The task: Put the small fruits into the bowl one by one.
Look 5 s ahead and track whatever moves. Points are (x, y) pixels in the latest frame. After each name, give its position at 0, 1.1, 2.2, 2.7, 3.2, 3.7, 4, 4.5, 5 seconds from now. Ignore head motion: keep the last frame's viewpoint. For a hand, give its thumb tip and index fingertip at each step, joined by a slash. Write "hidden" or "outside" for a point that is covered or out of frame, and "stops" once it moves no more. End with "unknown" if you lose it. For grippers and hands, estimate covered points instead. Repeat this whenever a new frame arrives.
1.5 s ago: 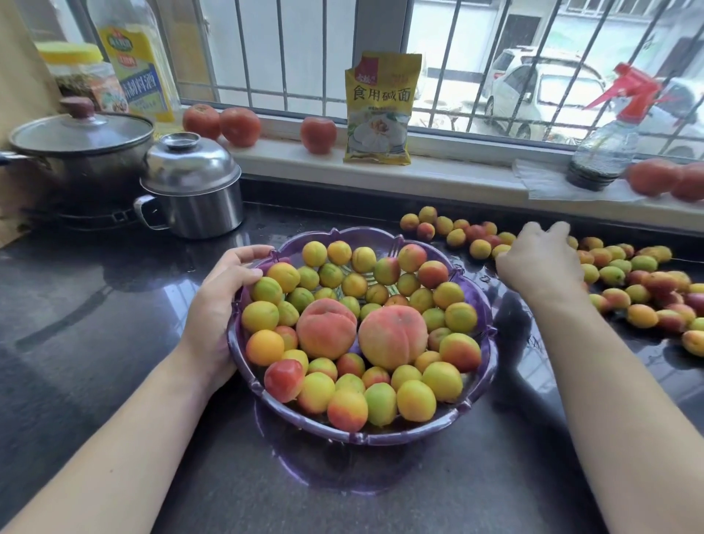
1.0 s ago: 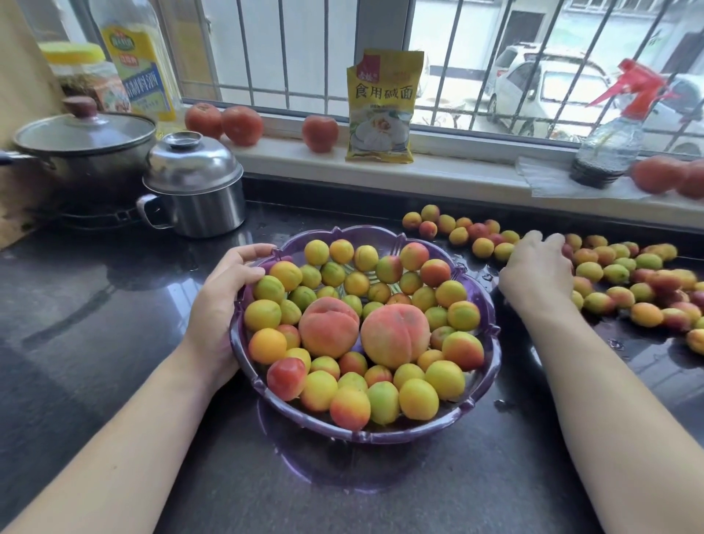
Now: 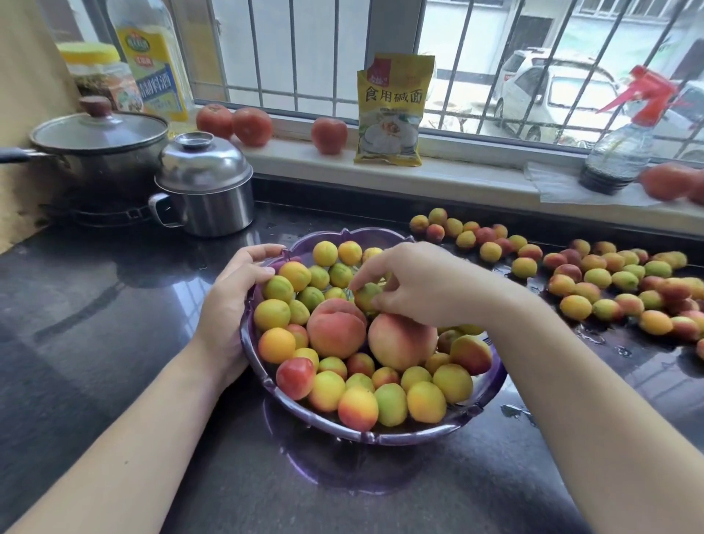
small red-yellow plum: hidden hidden (469, 200) (403, 287) (396, 294) stops
small yellow plum: (438, 217) (438, 217) (438, 217) (438, 217) (438, 217) (438, 217) (438, 217) (433, 220) (449, 181)
right hand: (370, 296)/(346, 286) (409, 229)/(392, 231) (462, 203)/(463, 190) (404, 283)/(399, 272) (395, 286)/(397, 285) (444, 217)/(428, 217) (456, 232)/(446, 224) (419, 235)/(416, 214) (444, 174)/(444, 163)

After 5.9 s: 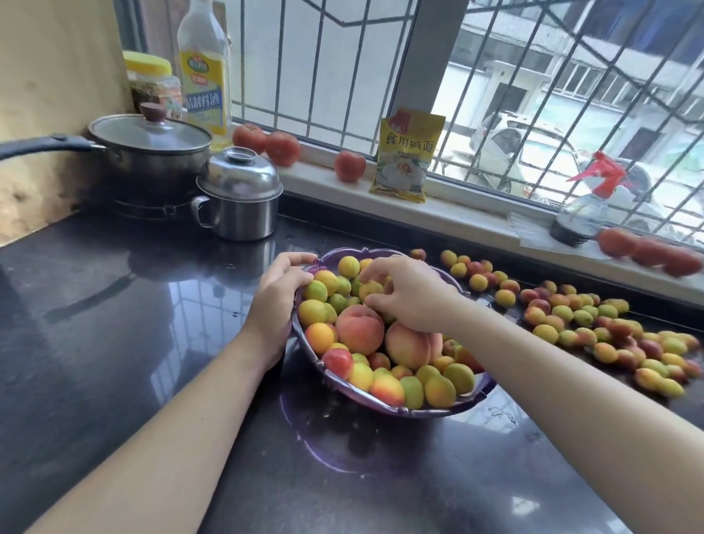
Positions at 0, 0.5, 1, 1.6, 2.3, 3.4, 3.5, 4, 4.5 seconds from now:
purple plastic bowl: (394, 334) (394, 332) (396, 337) (396, 338) (398, 335) (403, 346) stops
small yellow plum: (371, 292) (368, 296) (371, 313) stops
small yellow-red plum: (418, 255) (418, 255) (418, 255) (429, 241) (413, 343) (436, 364) stops
left hand: (310, 278)/(319, 264) (309, 277)/(321, 262) (311, 278)/(320, 264) (311, 280)/(320, 266) (316, 289)/(324, 247) (318, 288)/(333, 272) (320, 292)/(336, 273) stops
right hand: (365, 294)/(359, 277) (370, 288)/(360, 280) (452, 242)/(435, 242) (425, 240)/(420, 230) (408, 340)/(404, 328) (553, 323)/(544, 318) (565, 351)/(562, 340) (549, 340)/(561, 334) (546, 337)/(554, 320)

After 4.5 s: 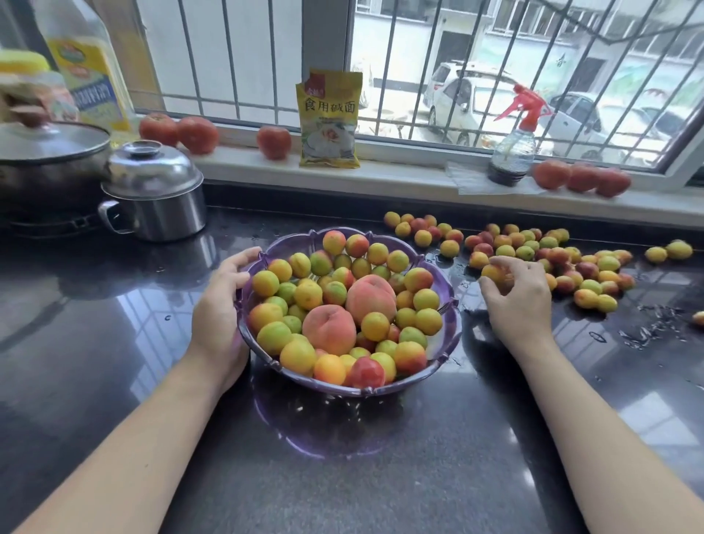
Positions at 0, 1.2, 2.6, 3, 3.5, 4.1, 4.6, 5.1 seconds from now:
small yellow-orange plum: (493, 275) (436, 269) (405, 289) stops
small yellow-green plum: hidden hidden hidden (507, 279) (506, 277) (427, 285) (407, 308) (401, 312)
right hand: (485, 278)/(491, 261) (429, 262)/(428, 254) (498, 291)/(511, 263) (505, 293)/(508, 274) (503, 279)/(510, 266) (424, 295)/(429, 274) (394, 318)/(399, 296) (388, 317)/(402, 303)

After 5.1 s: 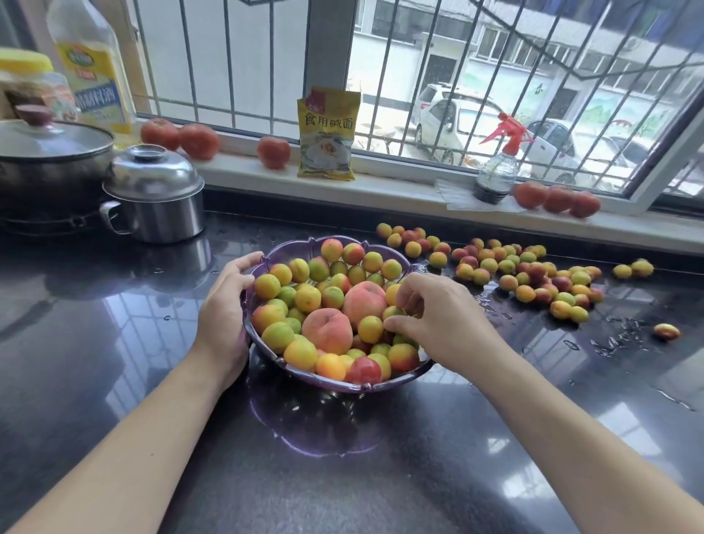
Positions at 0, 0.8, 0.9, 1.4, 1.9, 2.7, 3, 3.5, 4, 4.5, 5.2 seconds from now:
purple plastic bowl: (344, 314) (347, 316) (346, 316) (346, 316) (347, 314) (345, 315) (345, 314) (345, 314) (346, 314) (360, 321) (379, 321)
small yellow-green plum: (394, 317) (404, 337) stops
small red-yellow plum: (481, 276) (481, 276) (481, 276) (484, 277) (443, 254) (360, 341) (360, 341) (356, 341) stops
small olive-red plum: (464, 272) (464, 272) (464, 272) (464, 272) (464, 272) (464, 272) (464, 272) (464, 272) (466, 272) (467, 272) (470, 238)
left hand: (253, 280)/(266, 257) (252, 282)/(267, 258) (252, 282)/(266, 258) (253, 282)/(267, 259) (253, 281)/(265, 258) (254, 281)/(267, 256) (253, 282)/(266, 257) (254, 282)/(268, 257) (259, 266)/(287, 267) (323, 241)/(348, 261) (296, 279)/(332, 283)
right hand: (383, 320)/(396, 307) (480, 288)/(487, 277) (478, 282)/(486, 268) (480, 276)/(490, 272) (435, 258)/(435, 246) (356, 313)/(377, 333) (348, 324)/(372, 331) (344, 331)/(365, 330) (468, 273)/(461, 274) (471, 284)/(474, 261) (462, 249)/(465, 228)

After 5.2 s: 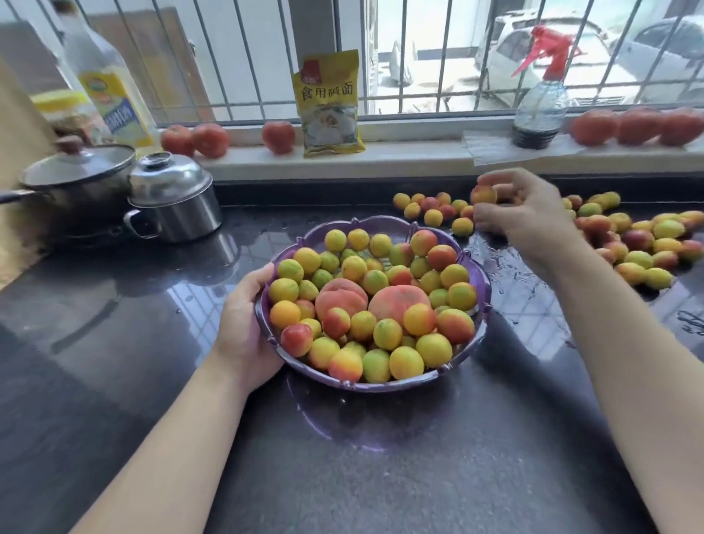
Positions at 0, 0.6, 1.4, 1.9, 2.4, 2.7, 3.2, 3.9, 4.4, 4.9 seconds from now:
small olive-red plum: (483, 197) (426, 221) (421, 273) stops
small yellow-red plum: hidden hidden hidden hidden hidden hidden (557, 228) (412, 208) (376, 248) (377, 258)
right hand: (472, 212)/(475, 186) (420, 226)/(409, 209) (418, 273)/(408, 262) (410, 272)/(406, 257) (482, 191)/(474, 194) (547, 234)/(541, 217) (542, 253)/(554, 240) (413, 211)/(394, 203) (368, 256)/(359, 236) (386, 254)/(363, 246)

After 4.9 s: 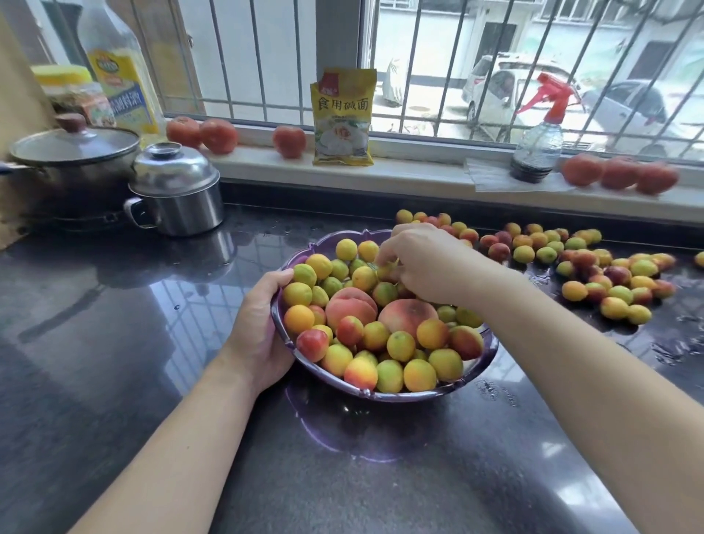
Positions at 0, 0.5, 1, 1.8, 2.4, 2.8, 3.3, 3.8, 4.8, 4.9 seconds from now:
small yellow plum: (463, 248) (463, 248) (460, 247) (486, 215) (366, 244) (343, 273) stops
small orange plum: (435, 236) (435, 236) (435, 236) (435, 236) (435, 236) (435, 236) (435, 236) (435, 236) (466, 228) (449, 228)
left hand: (295, 270)/(334, 273) (295, 271)/(328, 274) (293, 273)/(324, 275) (297, 272)/(328, 274) (294, 273)/(329, 274) (294, 271)/(320, 269) stops
right hand: (396, 267)/(374, 258) (475, 206)/(461, 203) (456, 258)/(461, 234) (481, 220)/(488, 209) (364, 252)/(348, 233) (348, 273)/(333, 261) (394, 224)/(387, 210) (435, 267)/(443, 247) (465, 228)/(456, 213) (446, 230)/(437, 213)

